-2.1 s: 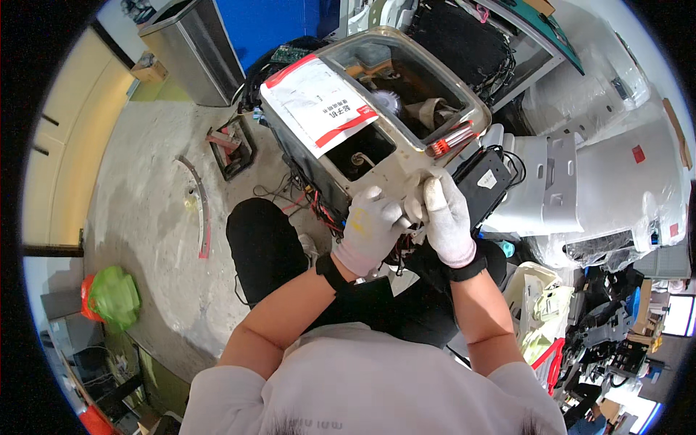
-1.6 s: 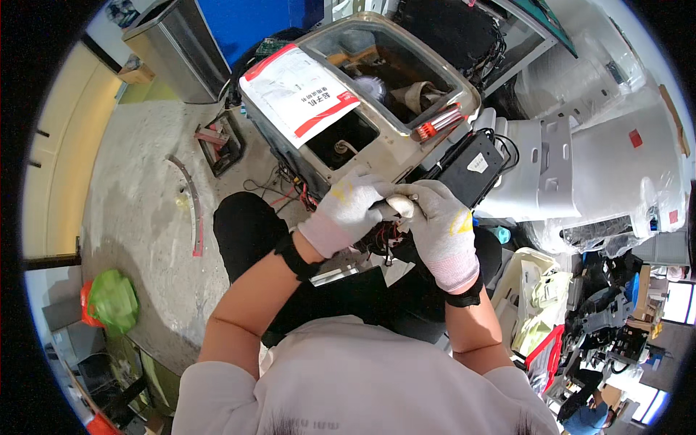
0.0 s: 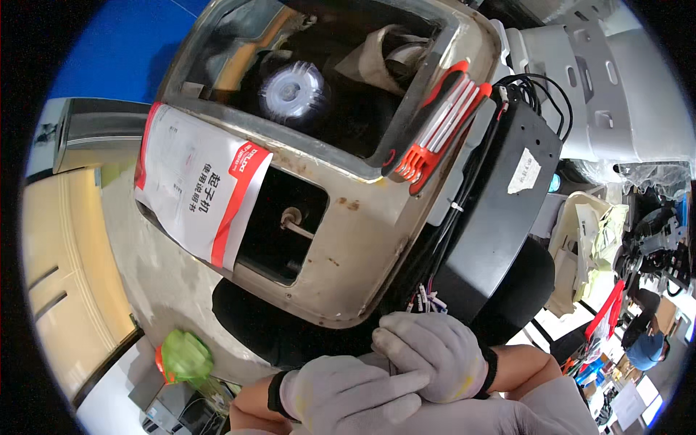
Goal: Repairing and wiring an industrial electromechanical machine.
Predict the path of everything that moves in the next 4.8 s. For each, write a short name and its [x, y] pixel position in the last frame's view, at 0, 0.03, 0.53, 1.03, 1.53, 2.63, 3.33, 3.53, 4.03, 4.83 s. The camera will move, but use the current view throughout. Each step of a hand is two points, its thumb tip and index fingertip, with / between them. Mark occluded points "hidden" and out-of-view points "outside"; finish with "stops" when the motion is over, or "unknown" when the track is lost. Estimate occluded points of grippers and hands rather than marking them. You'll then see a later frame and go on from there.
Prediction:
thin metal rod tool: hidden hidden hidden hidden hidden [437, 314] [434, 324] [435, 321] [423, 326] hidden
left hand: [388, 401]/[405, 399] [385, 410]/[402, 402] [375, 414]/[375, 398] [393, 404]/[392, 391] [412, 386]/[398, 371] [413, 314]/[422, 286] [414, 324]/[428, 304] [417, 326]/[432, 306] [418, 344]/[434, 317] [418, 321]/[414, 306]
right hand: [390, 360]/[381, 330] [389, 361]/[380, 330] [385, 359]/[371, 327] [392, 359]/[376, 331] [392, 347]/[376, 332] [412, 298]/[408, 277] [412, 300]/[410, 280] [413, 299]/[411, 280] [398, 304]/[410, 285] [398, 300]/[406, 274]

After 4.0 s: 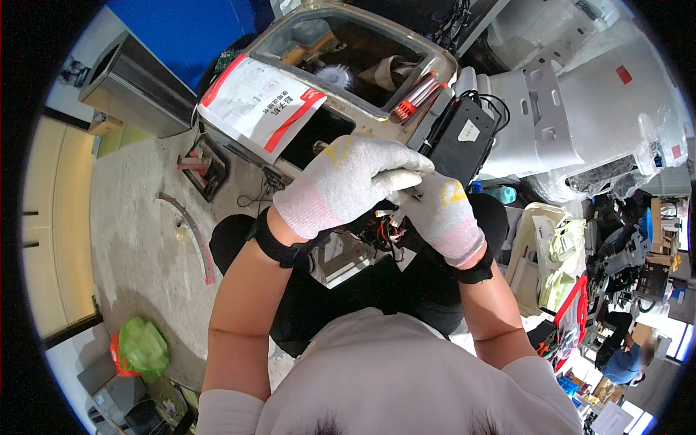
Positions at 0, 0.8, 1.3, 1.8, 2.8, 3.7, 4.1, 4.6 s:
left hand: [413, 181]/[420, 164] [410, 174]/[408, 158] [411, 171]/[405, 155] [409, 179]/[399, 167] [412, 166]/[414, 150] [413, 167]/[417, 145] [415, 182]/[426, 160] [366, 226]/[374, 204]
right hand: [393, 188]/[400, 182] [393, 187]/[397, 176] [399, 182]/[402, 174] [402, 193]/[393, 178] [398, 179]/[404, 173] [401, 174]/[404, 162] [409, 190]/[411, 174] [387, 222]/[385, 205]

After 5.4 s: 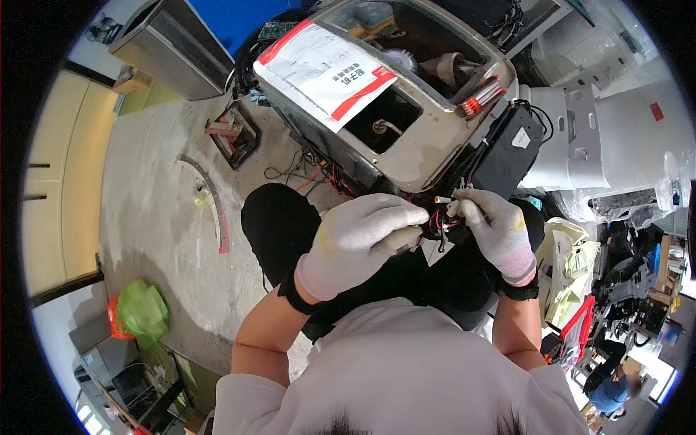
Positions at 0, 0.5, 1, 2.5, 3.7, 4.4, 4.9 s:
left hand: [410, 229]/[419, 214] [439, 215]/[450, 198] [452, 217]/[463, 201] [448, 212]/[459, 200] [450, 216]/[461, 199] [446, 221]/[463, 206] [453, 209]/[459, 198]
right hand: [464, 205]/[461, 195] [466, 204]/[463, 194] [467, 204]/[464, 194] [467, 206]/[465, 194] [463, 212]/[463, 199] [446, 220]/[450, 203] [447, 212]/[450, 198]

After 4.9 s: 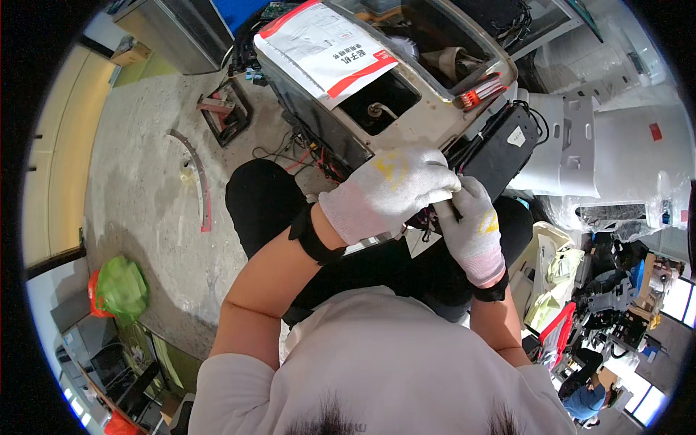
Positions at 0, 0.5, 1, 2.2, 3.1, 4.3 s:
thin metal rod tool: [454, 209] [451, 210] hidden hidden hidden [463, 264]
left hand: [444, 197]/[451, 187] [439, 205]/[449, 194] [441, 205]/[448, 194] [447, 187]/[459, 185] [447, 205]/[445, 180] [413, 272]/[421, 251]
right hand: [436, 201]/[441, 187] [431, 206]/[437, 189] [439, 202]/[438, 187] [425, 199]/[439, 182] [427, 199]/[433, 185] [460, 257]/[467, 265]

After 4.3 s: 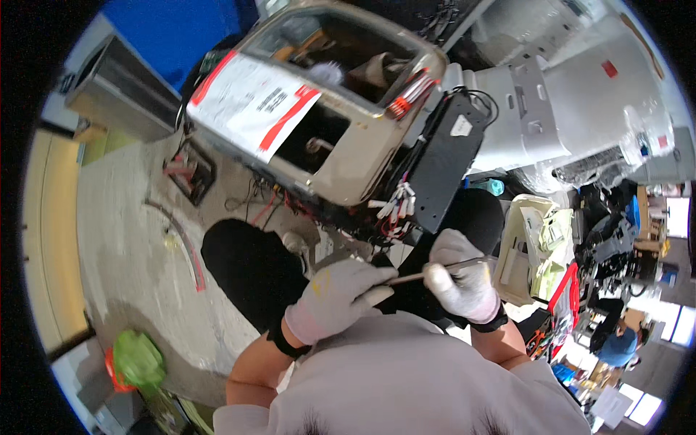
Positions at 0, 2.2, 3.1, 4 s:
left hand: [384, 293]/[387, 271] [319, 178]/[317, 166] [332, 189]/[332, 177] [356, 365]/[326, 303]
right hand: [422, 268]/[434, 273] [527, 350]/[529, 350] [532, 349]/[534, 347] [414, 284]/[398, 268]

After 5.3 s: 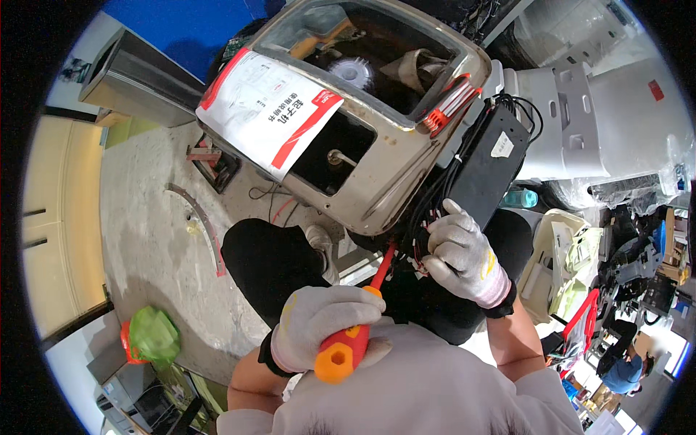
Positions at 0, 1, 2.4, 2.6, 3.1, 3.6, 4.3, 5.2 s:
red and orange screwdriver: [362, 310] [454, 235] [471, 235] [475, 256] [442, 271] [426, 271] [467, 266] [460, 275]
left hand: [381, 345]/[374, 317] [456, 261]/[441, 232] [462, 274]/[470, 239] [460, 285]/[467, 248] [458, 280]/[471, 227] [438, 262]/[436, 237] [451, 261]/[452, 237] [452, 265]/[450, 258]
right hand: [425, 263]/[437, 259] [433, 255]/[428, 239] [457, 240]/[462, 204] [532, 276]/[526, 204] [478, 254]/[447, 213] [400, 273]/[390, 249] [436, 291]/[437, 272] [459, 250]/[437, 255]

